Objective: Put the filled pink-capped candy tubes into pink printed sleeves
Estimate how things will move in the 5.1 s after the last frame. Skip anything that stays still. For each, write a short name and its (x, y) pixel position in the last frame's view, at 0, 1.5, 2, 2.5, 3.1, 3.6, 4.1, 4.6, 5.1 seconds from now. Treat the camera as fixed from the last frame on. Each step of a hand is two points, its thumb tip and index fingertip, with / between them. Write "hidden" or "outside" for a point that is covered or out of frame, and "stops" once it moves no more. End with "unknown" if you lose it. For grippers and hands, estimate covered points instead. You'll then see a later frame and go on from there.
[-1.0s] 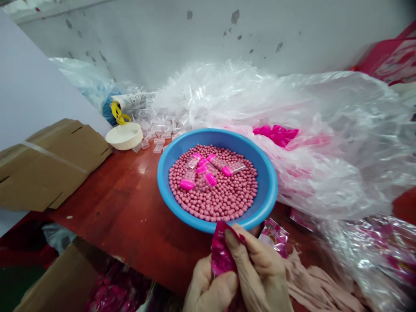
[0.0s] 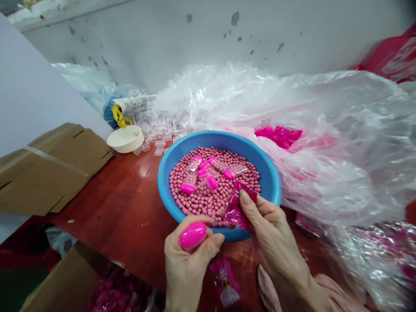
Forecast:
pink printed sleeve: (239, 206) (225, 222) (240, 209) (234, 214) (236, 234) (240, 244) (246, 244) (250, 257) (248, 266)
filled pink-capped candy tube: (194, 240) (188, 245) (211, 262) (219, 252) (284, 266) (278, 263) (279, 254) (277, 256) (272, 251)
left hand: (223, 233)/(213, 229) (207, 226)/(206, 228) (210, 243)/(216, 247) (230, 239)/(238, 240) (213, 227)/(211, 221) (213, 237)/(222, 235) (192, 227)/(194, 225) (241, 259)/(230, 270) (252, 251)/(253, 265)
right hand: (239, 194)/(236, 210) (281, 222)/(262, 223) (201, 267)/(202, 237) (208, 259)/(209, 239) (277, 228)/(268, 231) (255, 245)/(263, 255) (257, 236)/(268, 258) (256, 241)/(271, 264) (253, 240)/(264, 257)

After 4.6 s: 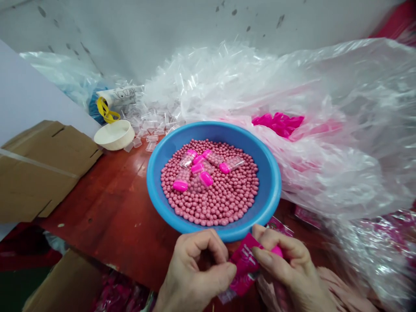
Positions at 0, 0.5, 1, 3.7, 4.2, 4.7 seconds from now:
pink printed sleeve: (246, 263) (244, 274) (228, 253) (211, 243) (220, 246) (224, 244)
filled pink-capped candy tube: (277, 262) (271, 257) hidden hidden hidden (263, 283)
left hand: (237, 265)/(224, 279) (248, 256)/(250, 271) (221, 235)/(220, 231) (201, 219)/(197, 217) (208, 221)/(203, 221) (212, 220)/(209, 219)
right hand: (253, 246)/(270, 269) (249, 246)/(262, 261) unknown

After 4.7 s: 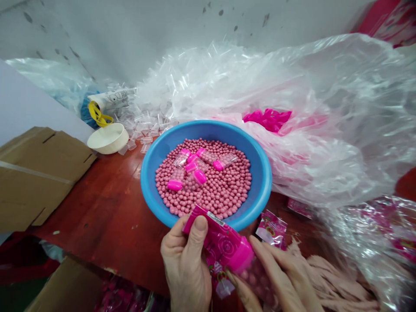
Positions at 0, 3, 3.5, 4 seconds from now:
pink printed sleeve: (214, 237) hidden (227, 244) (226, 254)
filled pink-capped candy tube: (254, 273) hidden (247, 266) hidden
left hand: (202, 216)/(200, 215) (220, 250)/(226, 254) (215, 248)/(214, 257) (227, 247)/(224, 259)

